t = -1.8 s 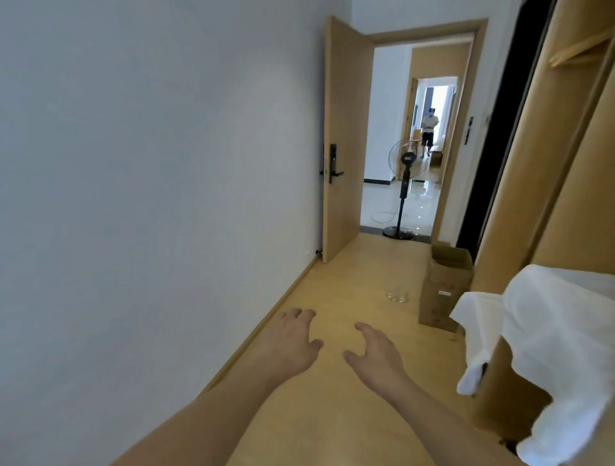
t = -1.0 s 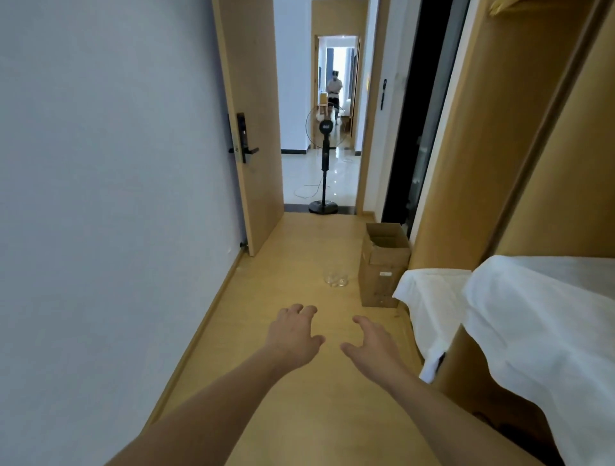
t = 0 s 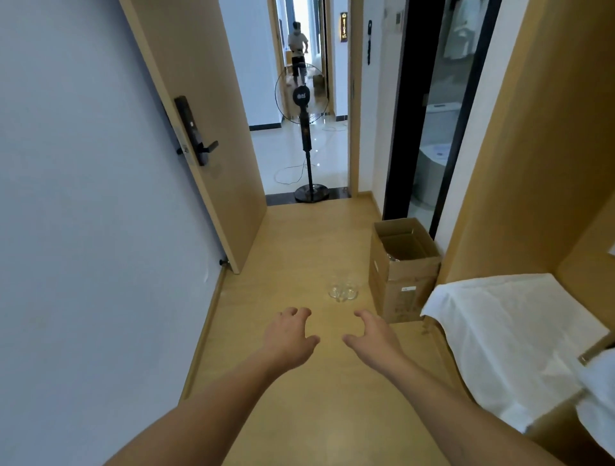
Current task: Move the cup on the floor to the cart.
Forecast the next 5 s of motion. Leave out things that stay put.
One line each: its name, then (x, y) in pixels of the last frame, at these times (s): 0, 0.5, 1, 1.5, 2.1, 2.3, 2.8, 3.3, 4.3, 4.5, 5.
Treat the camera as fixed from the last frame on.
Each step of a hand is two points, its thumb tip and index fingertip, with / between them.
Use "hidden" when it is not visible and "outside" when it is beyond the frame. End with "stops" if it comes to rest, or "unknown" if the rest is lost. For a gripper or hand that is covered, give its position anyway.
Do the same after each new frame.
clear dimpled glass mug: (335, 290) (335, 290) (335, 290) (335, 290) (335, 290) (335, 290) (335, 290) (331, 285) (291, 137) (281, 128) (225, 145)
clear dimpled glass mug: (351, 290) (351, 290) (351, 290) (351, 290) (351, 290) (351, 290) (351, 290) (352, 287) (322, 132) (315, 120) (266, 128)
left hand: (318, 333)/(307, 308) (321, 284)/(314, 271) (313, 245)/(310, 240) (312, 240)/(308, 238) (322, 247)/(317, 249) (325, 261)/(320, 264) (336, 290)/(337, 292) (334, 282)/(334, 284) (292, 127)/(297, 127) (284, 119)/(289, 121) (233, 135)/(244, 139)
right hand: (342, 333)/(355, 310) (340, 287)/(352, 278) (330, 249)/(343, 247) (328, 241)/(338, 241) (340, 245)/(344, 249) (340, 259)/(345, 263) (338, 286)/(339, 289) (346, 282)/(344, 285) (325, 126)/(324, 131) (321, 114)/(321, 121) (276, 125)/(279, 131)

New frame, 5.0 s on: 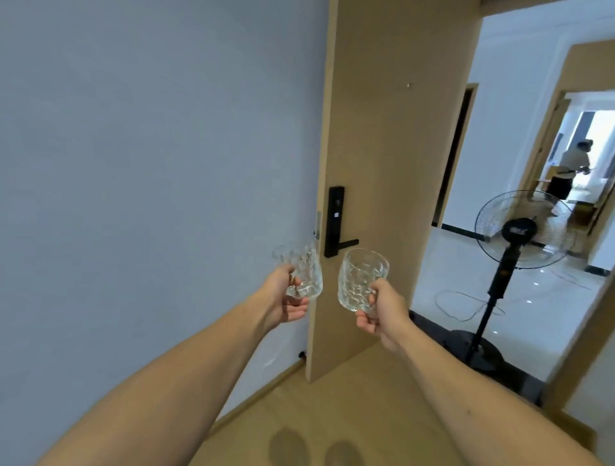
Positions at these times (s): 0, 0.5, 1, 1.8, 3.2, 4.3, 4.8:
clear dimpled glass mug: (300, 270) outside hidden hidden hidden hidden hidden
clear dimpled glass mug: (361, 280) (16, 341) outside hidden hidden hidden hidden
left hand: (295, 270)/(299, 286) outside unknown
right hand: (371, 287)/(370, 300) (35, 347)/(32, 364) outside unknown

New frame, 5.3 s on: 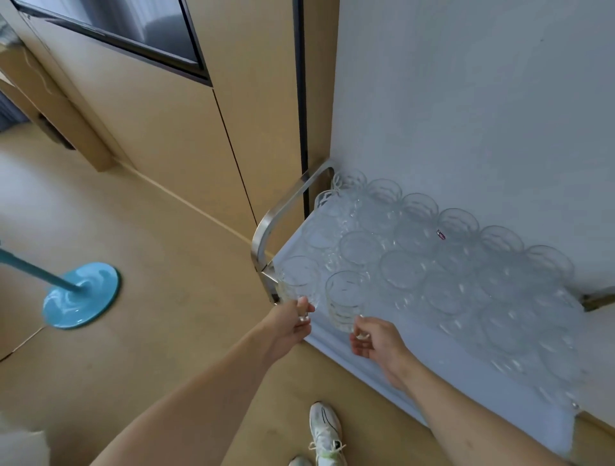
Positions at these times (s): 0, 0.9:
clear dimpled glass mug: (299, 283) (306, 270)
left hand: (303, 301)/(311, 311) (321, 297)/(321, 300)
right hand: (354, 320)/(354, 333) (351, 314)/(349, 321)

